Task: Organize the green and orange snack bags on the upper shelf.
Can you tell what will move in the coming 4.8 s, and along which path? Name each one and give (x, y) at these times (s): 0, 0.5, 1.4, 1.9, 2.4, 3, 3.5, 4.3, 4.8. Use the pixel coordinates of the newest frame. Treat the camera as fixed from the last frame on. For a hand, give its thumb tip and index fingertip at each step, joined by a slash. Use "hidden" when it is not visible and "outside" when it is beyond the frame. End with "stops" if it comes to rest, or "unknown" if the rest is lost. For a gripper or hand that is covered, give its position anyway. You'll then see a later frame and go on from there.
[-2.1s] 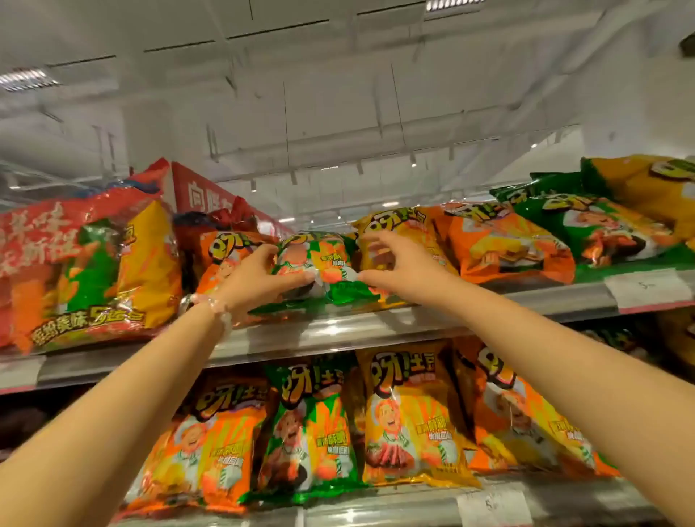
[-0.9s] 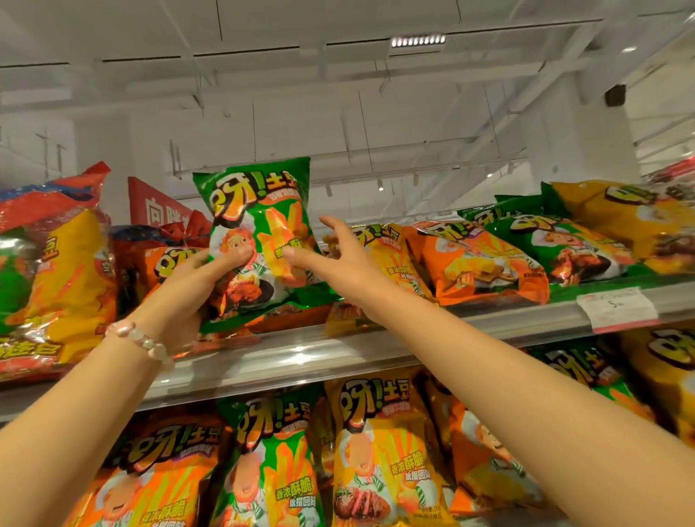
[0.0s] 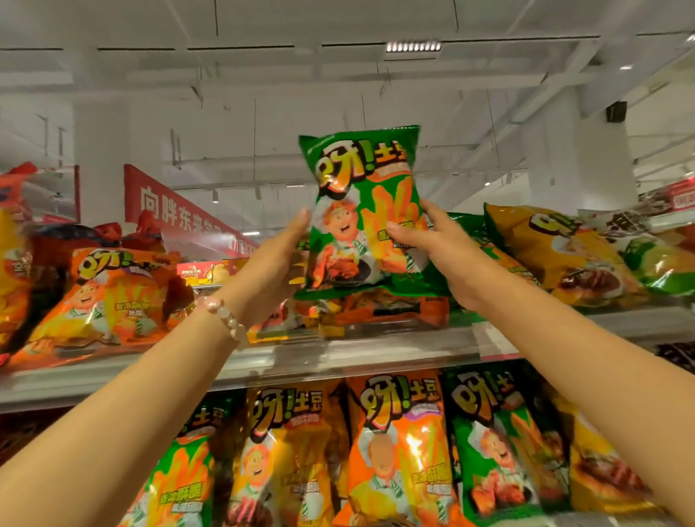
green potato snack bag: (365, 212) (486, 195) (457, 161) (329, 191) (304, 204) (329, 224) (415, 243) (473, 251) (458, 242)
orange potato snack bag: (386, 311) (394, 280) (316, 212) (188, 253) (206, 278) (204, 298) (176, 289) stops
left hand: (319, 216)/(332, 239) (405, 256)/(353, 265) (306, 204)/(281, 205) (158, 242)/(126, 234) (168, 276)/(143, 269) (242, 246)/(221, 230) (430, 269)/(400, 252) (497, 274)/(442, 250) (480, 265)/(428, 242)
right hand: (382, 229)/(398, 200) (500, 210)/(504, 189) (466, 168)/(467, 159) (340, 200)/(356, 192) (315, 215)/(338, 204) (347, 235)/(365, 217) (436, 256)/(446, 234) (577, 251)/(594, 247) (579, 250)/(588, 254)

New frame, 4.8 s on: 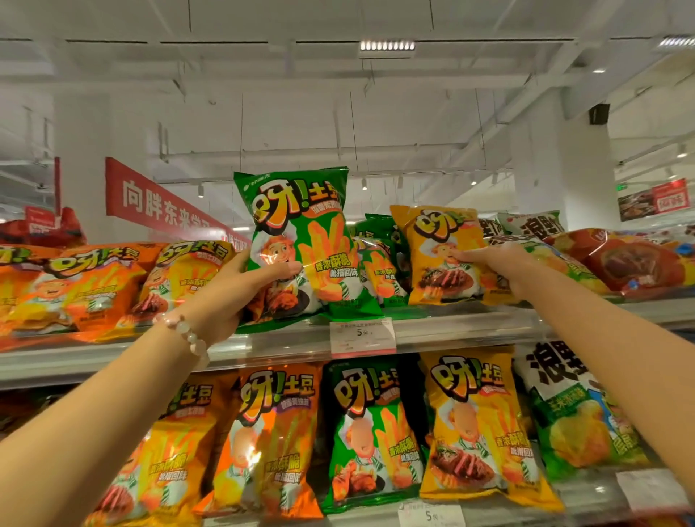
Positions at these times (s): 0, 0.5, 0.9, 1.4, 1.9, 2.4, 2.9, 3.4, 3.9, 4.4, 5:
green potato snack bag: (302, 246) (230, 240) (125, 261) (81, 272) (143, 258) (305, 240) (454, 194) (440, 234) (436, 250) (438, 249) (443, 249)
yellow potato snack bag: (445, 255) (376, 221) (292, 238) (276, 270) (265, 278) (270, 278) stops
left hand: (302, 268)/(289, 245) (215, 261)/(220, 241) (91, 287)/(113, 262) (28, 301)/(60, 273) (85, 283)/(104, 255) (285, 271)/(277, 241) (413, 343)/(398, 264) (414, 355)/(398, 284) (414, 355)/(399, 287) (412, 355)/(399, 287) (362, 349)/(400, 317)
right hand: (449, 254)/(471, 257) (374, 213)/(402, 218) (277, 236)/(330, 214) (266, 259)/(304, 240) (257, 230)/(287, 212) (295, 264)/(333, 201) (467, 219)/(495, 175) (459, 256)/(477, 213) (453, 257)/(468, 237) (461, 256)/(475, 232) (468, 270)/(480, 235)

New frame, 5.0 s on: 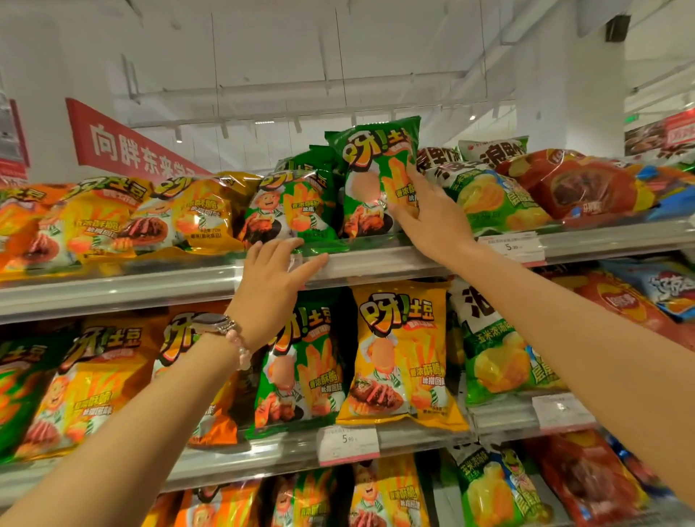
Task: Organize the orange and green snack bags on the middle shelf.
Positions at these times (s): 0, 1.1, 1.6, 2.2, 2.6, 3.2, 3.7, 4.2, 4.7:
yellow potato snack bag: (400, 356) (392, 353) (386, 354) (310, 364) (273, 365) (251, 376) (196, 368) (209, 367) (213, 357)
orange potato snack bag: (195, 375) (195, 375) (195, 375) (204, 371) (211, 368) (150, 379) (77, 387) (98, 388) (134, 391)
left hand: (274, 287)/(316, 253) (330, 447)/(316, 359) (328, 441)/(318, 358) (216, 381)/(160, 332) (200, 382)/(166, 349) (107, 394)/(123, 350) (20, 413)/(38, 360) (36, 416)/(57, 364) (80, 423)/(89, 361)
right hand: (391, 200)/(410, 160) (384, 367)/(421, 318) (382, 373)/(405, 316) (295, 394)/(332, 319) (247, 395)/(297, 322) (222, 396)/(269, 329) (164, 382)/(213, 328) (166, 391)/(223, 337) (88, 383)/(164, 329)

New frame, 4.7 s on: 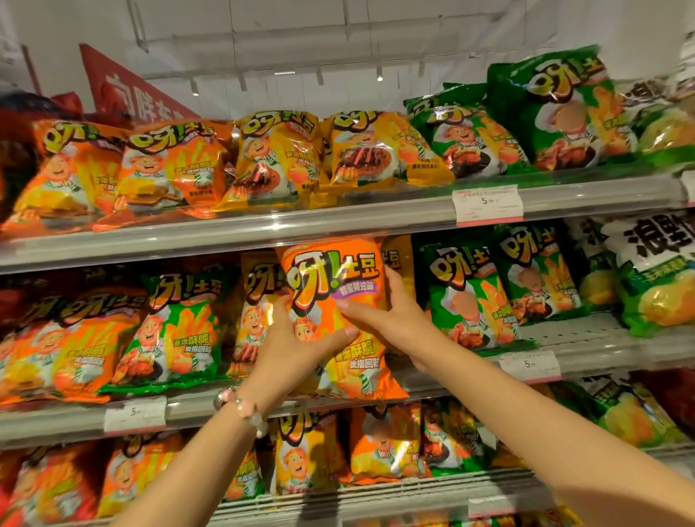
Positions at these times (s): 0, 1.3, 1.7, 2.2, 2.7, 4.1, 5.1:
orange potato snack bag: (342, 317) (307, 314) (229, 322) (198, 317) (198, 323) (195, 315) (195, 315)
green potato snack bag: (174, 329) (172, 317) (78, 345) (39, 357) (46, 355) (392, 328) (585, 275)
left hand: (357, 334)/(304, 288) (183, 329)/(122, 292) (100, 366)/(6, 315) (59, 385)/outside (75, 379)/outside (312, 351)/(319, 321) (504, 374)/(491, 288)
right hand: (341, 303)/(371, 260) (299, 298)/(336, 268) (217, 306)/(252, 282) (181, 309)/(235, 284) (176, 330)/(232, 289) (394, 321)/(415, 293) (598, 255)/(611, 239)

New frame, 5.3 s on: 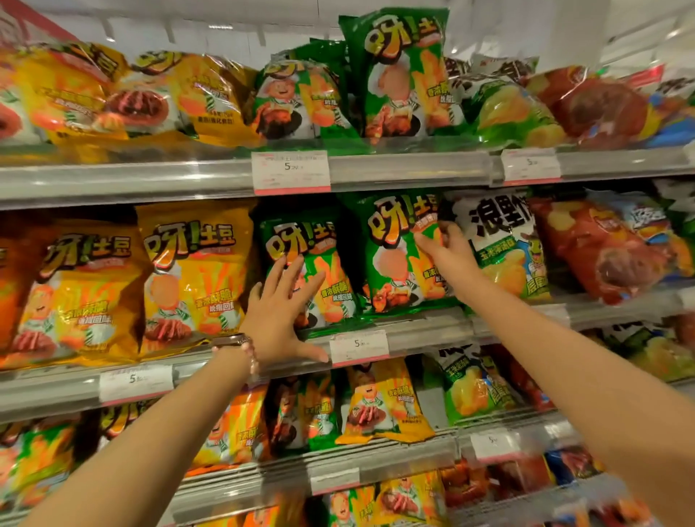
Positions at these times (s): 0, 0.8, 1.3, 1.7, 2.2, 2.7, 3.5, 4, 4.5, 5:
yellow potato snack bag: (382, 402) (382, 402) (382, 402) (382, 402) (382, 402) (377, 400) (368, 401) (344, 415) (290, 418) (309, 417)
left hand: (334, 356)/(319, 266) (332, 357)/(319, 269) (330, 356)/(322, 272) (331, 353)/(324, 279) (306, 471)/(301, 401) (256, 456)/(284, 395) (260, 453)/(281, 399) (255, 457)/(247, 399) (225, 425)/(196, 411) (220, 413)/(197, 420)
right hand: (415, 235)/(428, 226) (385, 291)/(404, 240) (387, 291)/(406, 240) (387, 294)/(416, 238) (380, 395)/(376, 376) (369, 400)/(409, 368) (365, 403)/(386, 376) (344, 426)/(369, 384) (285, 426)/(328, 380) (303, 424)/(344, 381)

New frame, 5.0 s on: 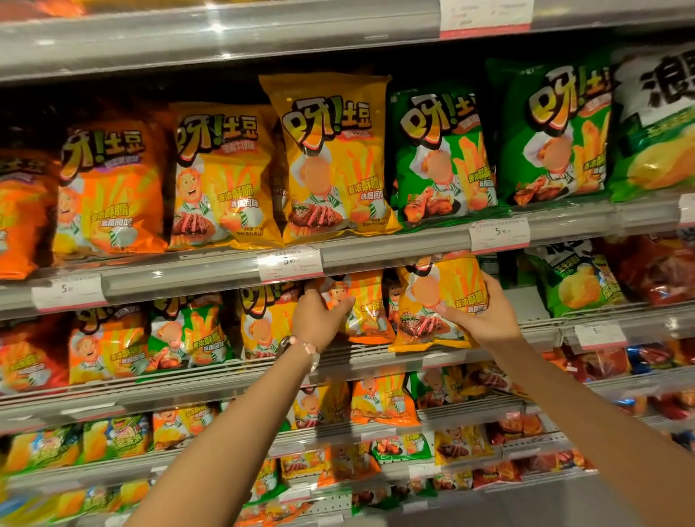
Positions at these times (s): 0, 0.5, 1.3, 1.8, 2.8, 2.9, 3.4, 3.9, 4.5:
yellow potato snack bag: (440, 301) (401, 307) (347, 309) stops
orange potato snack bag: (358, 308) (288, 342) (168, 351) (171, 353) (217, 348) (214, 346) (229, 339) (187, 339) (163, 335)
green potato snack bag: (187, 334) (187, 334) (187, 334) (187, 334) (206, 331) (204, 329) (178, 340) (109, 363) (70, 383)
left hand: (350, 297)/(327, 303) (285, 346)/(253, 315) (181, 357)/(143, 333) (190, 357)/(155, 334) (209, 356)/(165, 320) (207, 352)/(165, 320) (171, 356)/(125, 307) (100, 401)/(42, 339) (56, 439)/outside
right hand: (436, 307)/(467, 271) (400, 309)/(428, 274) (345, 315)/(367, 306) (275, 322)/(301, 288) (246, 362)/(267, 322) (248, 361)/(266, 330) (255, 355)/(277, 315) (206, 344)/(249, 304) (181, 328)/(218, 304)

